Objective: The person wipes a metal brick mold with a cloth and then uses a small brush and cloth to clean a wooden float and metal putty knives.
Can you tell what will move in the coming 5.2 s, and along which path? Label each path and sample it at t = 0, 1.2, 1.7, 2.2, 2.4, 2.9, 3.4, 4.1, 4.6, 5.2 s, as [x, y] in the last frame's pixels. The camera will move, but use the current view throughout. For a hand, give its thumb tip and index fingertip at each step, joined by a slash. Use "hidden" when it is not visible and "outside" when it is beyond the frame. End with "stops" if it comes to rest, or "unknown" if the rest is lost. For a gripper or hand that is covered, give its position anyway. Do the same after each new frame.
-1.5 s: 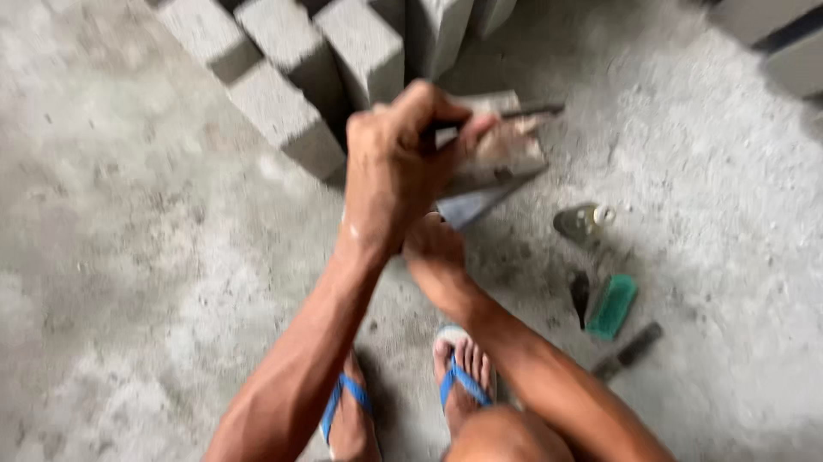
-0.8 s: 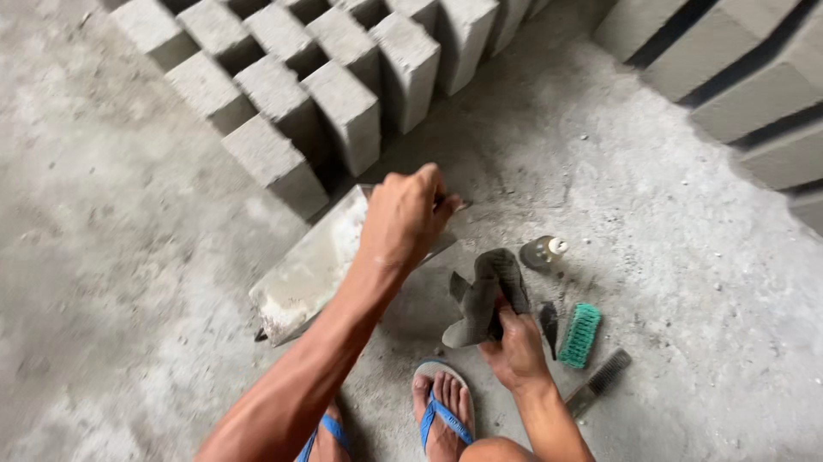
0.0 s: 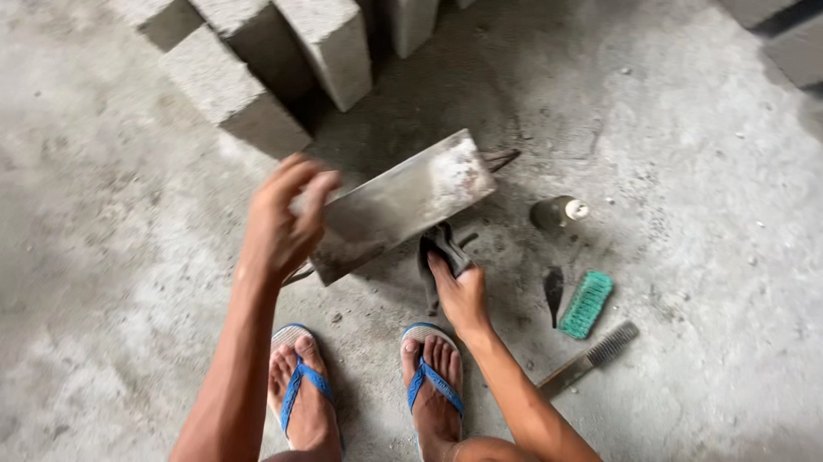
metal brick mold: [399, 209] [372, 171] [367, 163] [368, 166] [363, 168] [388, 183] [358, 132] [380, 109] [400, 110] [429, 101]
gray cloth: [440, 257] hidden hidden hidden hidden hidden [422, 181] [430, 189] [436, 172] [458, 189]
left hand: [336, 179]/[340, 192] [244, 191]/[272, 216] [242, 182]/[272, 214] [240, 187]/[271, 214] [241, 189]/[271, 214] [256, 213]/[282, 242] [350, 83]/[298, 118] [374, 57]/[320, 93] [410, 54]/[354, 87] [457, 26]/[386, 63]
right hand: [433, 262]/[429, 257] [373, 228]/[390, 223] [364, 239]/[390, 239] [385, 246]/[401, 239] [398, 212]/[403, 210] [389, 208]/[407, 218] [422, 211]/[428, 209] [427, 205]/[431, 209] [434, 184]/[440, 180] [451, 166]/[446, 185]

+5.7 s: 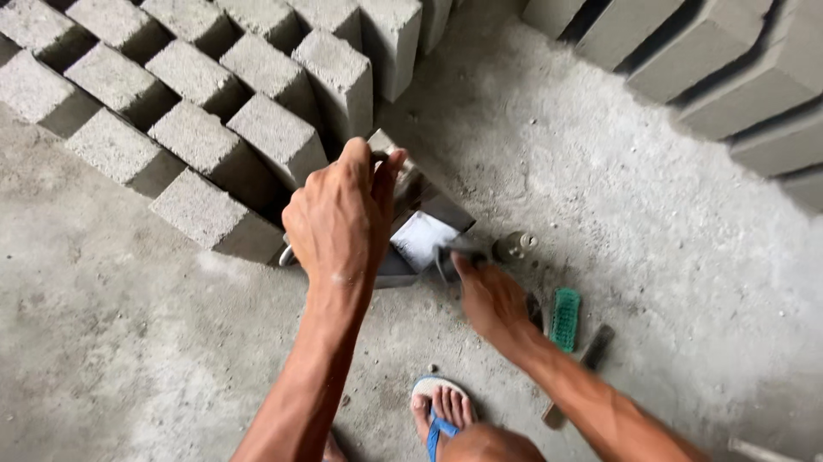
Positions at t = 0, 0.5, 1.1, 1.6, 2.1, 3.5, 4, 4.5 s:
metal brick mold: [405, 216] [420, 207] [409, 224] [410, 235] [414, 229] [387, 251] [339, 231] [320, 250]
gray cloth: [453, 261] [443, 230] [437, 262] [427, 271] hidden [456, 268] [412, 196] [362, 181]
left hand: [405, 157]/[358, 197] [418, 162]/[383, 195] [362, 211]/[354, 206] [421, 201]/[426, 194] [410, 185]/[409, 168] [354, 205]/[345, 259] [260, 172]/[269, 229] [236, 212]/[239, 269]
right hand: [460, 260]/[471, 307] [408, 235]/[411, 236] [449, 290]/[440, 261] [391, 305]/[391, 303] [361, 270]/[364, 288] [465, 267]/[459, 253] [403, 191]/[397, 207] [363, 180]/[361, 193]

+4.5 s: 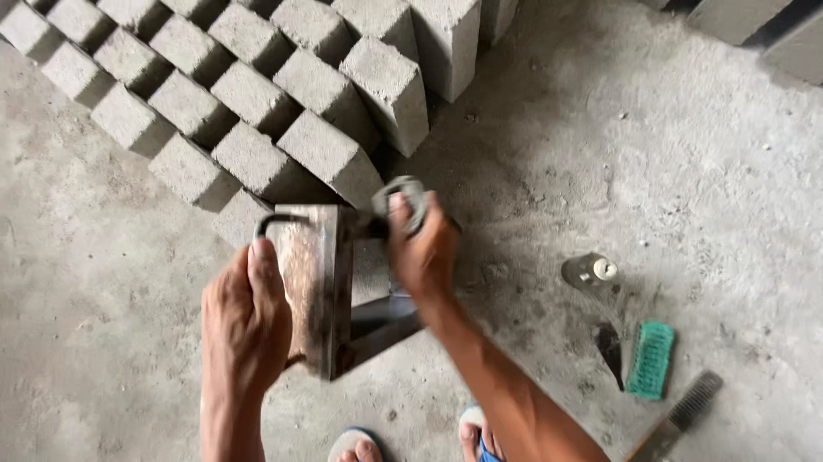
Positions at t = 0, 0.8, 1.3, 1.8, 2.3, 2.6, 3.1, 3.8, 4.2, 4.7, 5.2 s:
metal brick mold: [345, 289] [334, 297] [347, 288] [347, 310] [357, 300] [352, 296] [349, 298] [352, 294] [358, 289] [372, 304] [369, 307]
gray cloth: [400, 205] [354, 219] [364, 331] [440, 303] [447, 265] [450, 293] [352, 231] [445, 246] [387, 355] [433, 331] [455, 252]
left hand: [259, 253]/[263, 309] [254, 257]/[285, 305] [246, 268]/[273, 312] [219, 297]/[262, 345] [223, 287]/[258, 336] [217, 280]/[252, 330] [231, 272]/[258, 326] [227, 270]/[251, 331] [250, 267]/[273, 306] [309, 279]/[252, 234] [312, 300]/[287, 238]
right hand: [398, 207]/[400, 216] [355, 213]/[361, 197] [378, 339]/[370, 318] [439, 304]/[439, 301] [452, 261]/[450, 259] [451, 286]/[447, 287] [352, 228]/[353, 222] [446, 242]/[443, 238] [384, 359]/[389, 336] [435, 328]/[435, 317] [440, 247]/[456, 255]

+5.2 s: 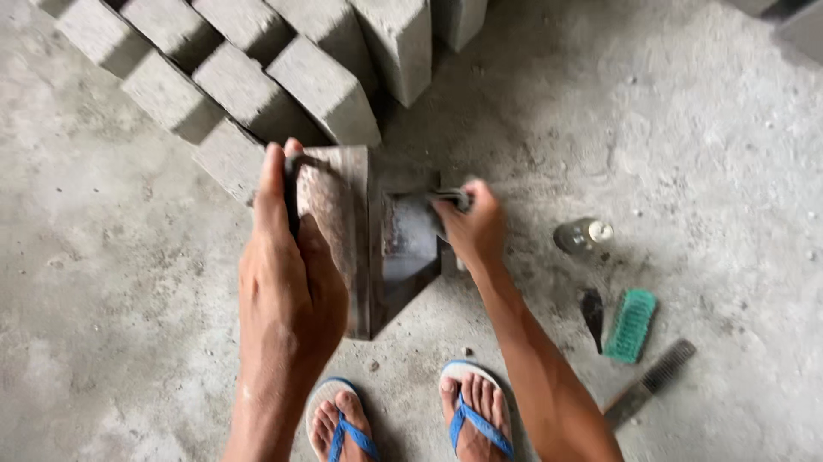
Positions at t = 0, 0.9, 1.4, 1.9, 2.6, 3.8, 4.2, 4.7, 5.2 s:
metal brick mold: [363, 240] [479, 277] [373, 276] [325, 278] [324, 273] [322, 276] [314, 288] [305, 298] [325, 281]
gray cloth: [450, 208] [538, 288] [428, 185] [400, 179] [430, 211] [396, 289] [286, 312] [259, 235] [380, 188]
left hand: [302, 227]/[276, 155] [546, 277]/[444, 275] [287, 225]/[304, 271] [180, 280]/[216, 316] [160, 293]/[200, 323] [169, 296]/[209, 318] [155, 313]/[213, 334] [174, 318]/[221, 338] [171, 314]/[213, 337]
right hand: [435, 202]/[451, 211] [556, 269]/[548, 265] [421, 192]/[451, 174] [400, 170]/[402, 190] [426, 207]/[427, 227] [402, 290]/[408, 280] [278, 306]/[278, 288] [256, 223]/[257, 216] [378, 171]/[388, 177]

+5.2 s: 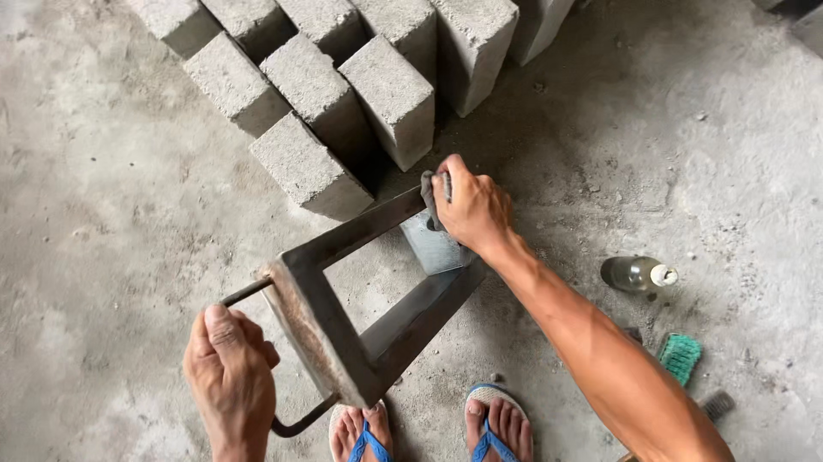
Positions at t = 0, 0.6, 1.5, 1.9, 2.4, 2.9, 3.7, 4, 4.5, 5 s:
metal brick mold: [373, 293] [375, 291] [376, 285] [377, 292] [383, 297] [389, 293] [618, 291] [639, 297] [647, 309] [604, 273]
gray cloth: [435, 199] [307, 285] [390, 334] [479, 210] [339, 275] [497, 275] [646, 276] [626, 263] stops
left hand: [216, 312]/[255, 340] [230, 314]/[263, 338] [215, 294]/[254, 326] [231, 301]/[255, 329] [238, 315]/[268, 339] [241, 292]/[272, 327] [677, 178]/[609, 213] [696, 182]/[627, 217] [704, 198]/[677, 244] [437, 208]/[436, 218]
right hand: [436, 181]/[444, 187] [287, 289]/[275, 269] [415, 332]/[409, 318] [484, 206]/[486, 207] [335, 316]/[317, 305] [502, 270]/[507, 265] [741, 288]/[718, 297] [643, 283]/[679, 259] [763, 344]/[732, 312] [763, 289]/[725, 254]

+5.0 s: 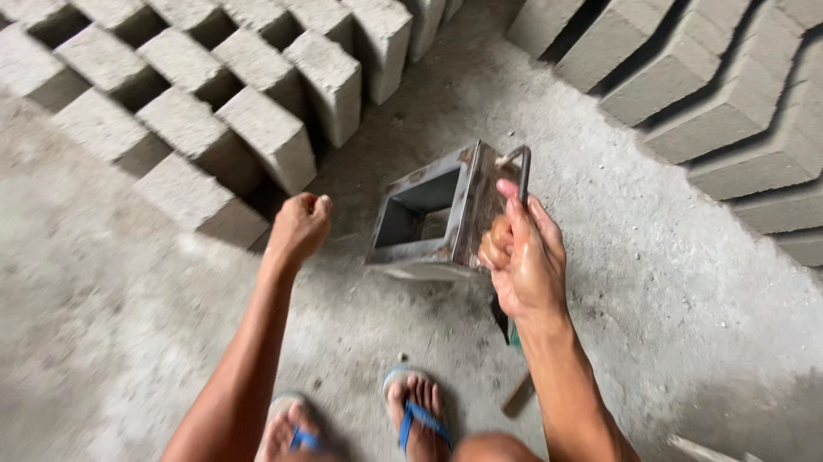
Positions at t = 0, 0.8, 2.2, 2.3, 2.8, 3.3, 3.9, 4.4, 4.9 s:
metal brick mold: [437, 218] [455, 359] [416, 307] [416, 303] [418, 305] [416, 294] [405, 300] [406, 311] [397, 305]
gray cloth: [483, 235] [483, 235] [483, 235] [483, 235] [509, 232] [363, 303] [397, 338] [387, 325] [408, 257]
left hand: [326, 206]/[328, 217] [291, 322]/[307, 344] [344, 288]/[339, 290] [346, 284]/[341, 285] [345, 284]/[341, 285] [344, 288]/[342, 286] [345, 330]/[337, 310] [337, 339]/[335, 316] [341, 305]/[337, 300]
right hand: [514, 206]/[499, 192] [650, 362]/[620, 353] [499, 238]/[511, 238] [501, 235]/[530, 222] [530, 223]/[531, 224] [370, 291]/[369, 296] [366, 315]/[366, 320] [375, 299]/[380, 303] [432, 245]/[443, 244]

